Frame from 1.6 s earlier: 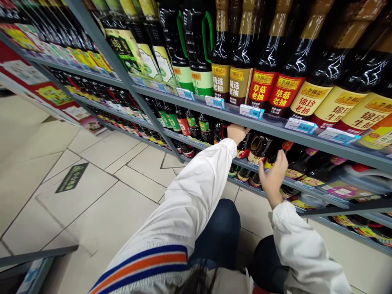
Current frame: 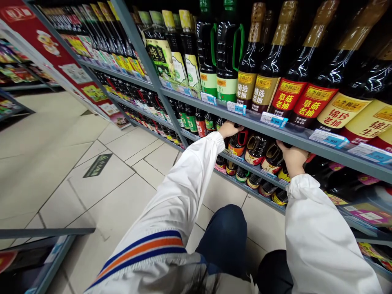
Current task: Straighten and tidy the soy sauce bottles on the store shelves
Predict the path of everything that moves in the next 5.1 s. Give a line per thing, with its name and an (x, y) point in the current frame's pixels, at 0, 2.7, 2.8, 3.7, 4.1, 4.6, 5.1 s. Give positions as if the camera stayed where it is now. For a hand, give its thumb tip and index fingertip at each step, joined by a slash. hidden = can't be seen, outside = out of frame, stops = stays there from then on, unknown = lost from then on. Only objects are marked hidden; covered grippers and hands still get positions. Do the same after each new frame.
left hand: (242, 127)/(242, 121) (204, 113)/(207, 111) (212, 115)/(210, 111) (190, 112)/(192, 109) (202, 112)/(201, 109) (190, 108)/(191, 106) (195, 112)/(189, 110)
right hand: (279, 141)/(292, 138) (280, 142)/(296, 139) (279, 142)/(295, 139) (279, 141)/(296, 137) (282, 142)/(297, 139) (282, 142)/(296, 142) (283, 150)/(293, 154)

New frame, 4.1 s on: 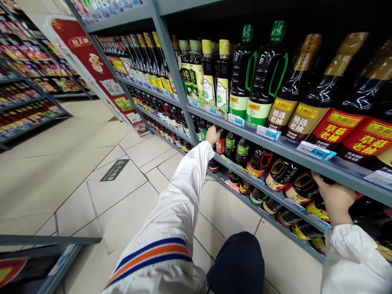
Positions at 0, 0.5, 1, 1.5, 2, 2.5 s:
left hand: (222, 130)/(221, 127) (211, 126)/(213, 124) (215, 129)/(209, 127) (216, 130)/(206, 126) (215, 126)/(211, 125) unknown
right hand: (314, 172)/(332, 169) (315, 171)/(331, 173) (313, 179)/(326, 185) (311, 178)/(324, 186) (316, 175)/(336, 175) (315, 178)/(327, 185)

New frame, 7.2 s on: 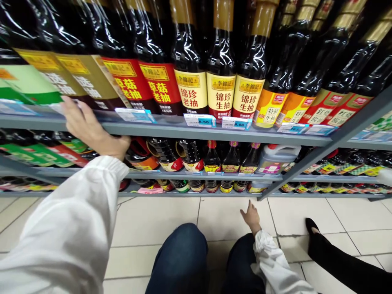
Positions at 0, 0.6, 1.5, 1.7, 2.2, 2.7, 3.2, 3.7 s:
left hand: (129, 135)/(79, 105) (134, 126)/(81, 103) (235, 188)/(246, 174) (239, 186)/(249, 172) (201, 183)/(208, 169) (131, 185)/(119, 171) (150, 185)/(135, 171) (176, 186)/(160, 173)

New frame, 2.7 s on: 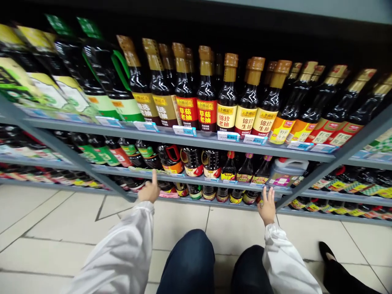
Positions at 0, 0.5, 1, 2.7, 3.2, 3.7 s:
left hand: (159, 185)/(152, 172) (173, 187)/(165, 173) (195, 189)/(184, 177) (226, 249)/(223, 234) (232, 252)/(228, 237) (232, 253)/(226, 237)
right hand: (262, 203)/(265, 187) (262, 202)/(269, 188) (248, 192)/(264, 183) unknown

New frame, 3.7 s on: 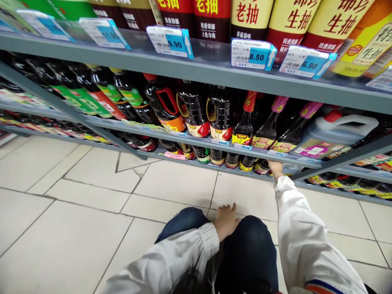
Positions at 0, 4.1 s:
left hand: (239, 218)/(234, 203) (221, 143)/(219, 135)
right hand: (268, 156)/(273, 153) (245, 158)/(249, 157)

